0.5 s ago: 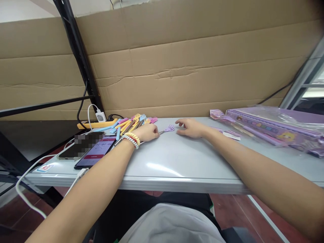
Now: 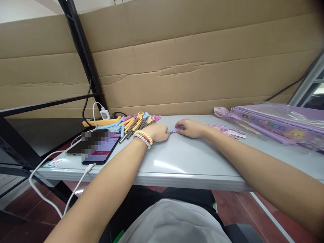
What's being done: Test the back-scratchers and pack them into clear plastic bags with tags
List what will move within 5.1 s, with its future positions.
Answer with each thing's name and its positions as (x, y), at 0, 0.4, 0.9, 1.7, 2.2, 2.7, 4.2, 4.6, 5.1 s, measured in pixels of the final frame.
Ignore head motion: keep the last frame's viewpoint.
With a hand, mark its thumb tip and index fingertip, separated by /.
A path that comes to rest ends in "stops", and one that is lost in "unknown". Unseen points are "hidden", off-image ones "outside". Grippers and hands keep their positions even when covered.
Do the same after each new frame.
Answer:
telescopic back-scratcher with purple claw: (172, 132) (173, 127) (174, 129) (174, 124) (174, 127) (174, 125) (171, 116) (177, 112) (193, 105)
left hand: (169, 135)/(163, 137) (171, 127)/(166, 129) (171, 132)/(166, 133) (166, 126)/(163, 129) (166, 129)/(165, 132) (167, 126)/(161, 127) (170, 117)/(160, 121) (165, 115)/(156, 121) (153, 114)/(145, 118)
right hand: (177, 131)/(175, 128) (179, 126)/(179, 126) (180, 130)/(180, 128) (182, 126)/(184, 124) (180, 129)/(186, 129) (181, 125)/(186, 129) (179, 117)/(181, 120) (198, 109)/(202, 111) unknown

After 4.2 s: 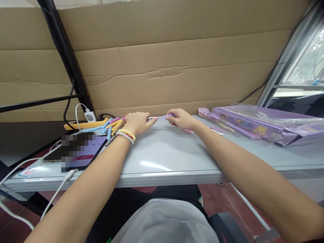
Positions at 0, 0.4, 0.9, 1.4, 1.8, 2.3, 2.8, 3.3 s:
telescopic back-scratcher with purple claw: (159, 117) (165, 113) (180, 106) (177, 108) (159, 120) (163, 119) (158, 120) (161, 131)
left hand: (157, 118)/(147, 123) (152, 116)/(143, 122) (140, 115)/(133, 120) (133, 117)/(131, 118) (148, 120)/(146, 120) (153, 122)/(147, 125) (145, 119)/(143, 117) (130, 121)/(124, 122)
right hand: (166, 118)/(168, 120) (183, 110)/(186, 112) unknown

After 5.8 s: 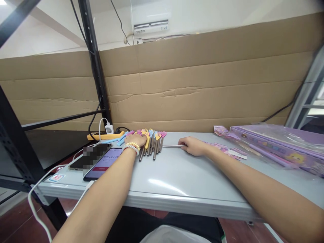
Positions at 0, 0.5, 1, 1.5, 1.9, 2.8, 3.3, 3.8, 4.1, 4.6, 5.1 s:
telescopic back-scratcher with purple claw: (175, 146) (175, 146) (174, 145) (177, 146) (183, 137) (181, 139) (180, 141) (177, 141) (177, 139) (177, 137) (175, 137)
purple handle sleeve: hidden hidden hidden hidden (162, 135) (166, 139) (166, 141) (166, 141) (157, 136) (160, 135) (167, 135)
left hand: (146, 136)/(138, 136) (131, 127)/(130, 127) unknown
right hand: (183, 148)/(180, 148) (182, 148)/(179, 148) (182, 148)/(178, 148) (179, 147)/(181, 148) (182, 137)/(192, 143) (180, 138)/(192, 147) (179, 140)/(189, 149) (177, 140)/(188, 145) (181, 140)/(183, 143) (180, 139)/(186, 141) (176, 138)/(182, 139)

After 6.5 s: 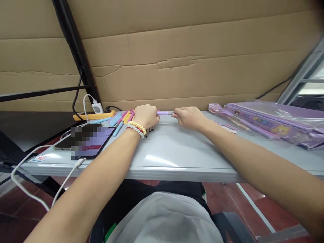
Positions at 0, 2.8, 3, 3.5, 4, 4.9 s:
telescopic back-scratcher with purple claw: (170, 113) (176, 102) (168, 107) (166, 112) (169, 111) (174, 101)
purple handle sleeve: (160, 113) (120, 113) (130, 115) (140, 115) (144, 115) (130, 109)
left hand: (158, 116)/(153, 115) (141, 111)/(139, 111) (149, 112)/(146, 113) (162, 115)/(159, 113) (164, 113)/(163, 116) (148, 106)/(149, 107)
right hand: (173, 116)/(176, 117) (214, 95)/(214, 98) (189, 101)/(189, 108) (175, 107)/(177, 115) (175, 111)/(177, 112) (211, 85)/(215, 93)

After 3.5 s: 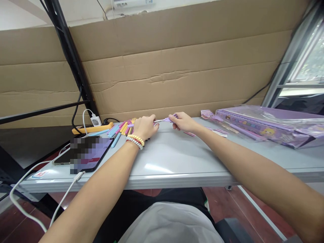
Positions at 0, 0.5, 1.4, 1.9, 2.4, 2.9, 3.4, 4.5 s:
telescopic back-scratcher with purple claw: (161, 121) (163, 120) (168, 110) (189, 107) (194, 104) (189, 109) (170, 109) (163, 119)
purple handle sleeve: (137, 125) (140, 125) (128, 120) (119, 117) (115, 115) (118, 119) (131, 122) (140, 122)
left hand: (157, 124)/(155, 122) (159, 122)/(158, 125) (144, 116)/(145, 117) (134, 117)/(138, 115) (130, 114)/(131, 113) (134, 116)/(135, 116) (151, 116)/(152, 118) (154, 117)/(155, 121)
right hand: (169, 116)/(172, 123) (168, 120)/(171, 120) (198, 94)/(203, 101) (259, 92)/(262, 97) (282, 85)/(276, 94) (270, 98)/(271, 98) unknown

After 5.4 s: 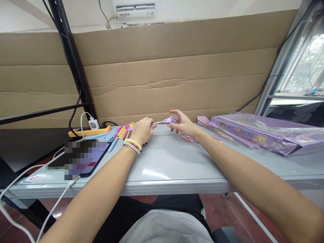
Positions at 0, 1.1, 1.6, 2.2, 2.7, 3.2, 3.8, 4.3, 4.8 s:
telescopic back-scratcher with purple claw: (159, 122) (176, 109) (175, 111) (158, 112) (155, 123) (159, 127) (160, 126) (159, 127) (160, 132)
purple handle sleeve: (138, 126) (116, 119) (107, 118) (114, 118) (132, 124) (145, 128) (145, 127) (147, 128) (147, 132)
left hand: (155, 124)/(154, 125) (133, 117)/(135, 117) (126, 116)/(128, 116) (138, 115)/(140, 117) (154, 123)/(154, 125) (156, 129)/(144, 133) (157, 127)/(141, 132) (156, 130)/(151, 130) (151, 134)/(152, 133)
right hand: (167, 125)/(169, 115) (242, 95)/(240, 100) (250, 101)/(244, 103) (198, 102)/(196, 109) (166, 126)/(166, 127) (165, 129)/(168, 131) (165, 125)/(167, 131) (168, 123)/(171, 131) (195, 126)/(197, 126)

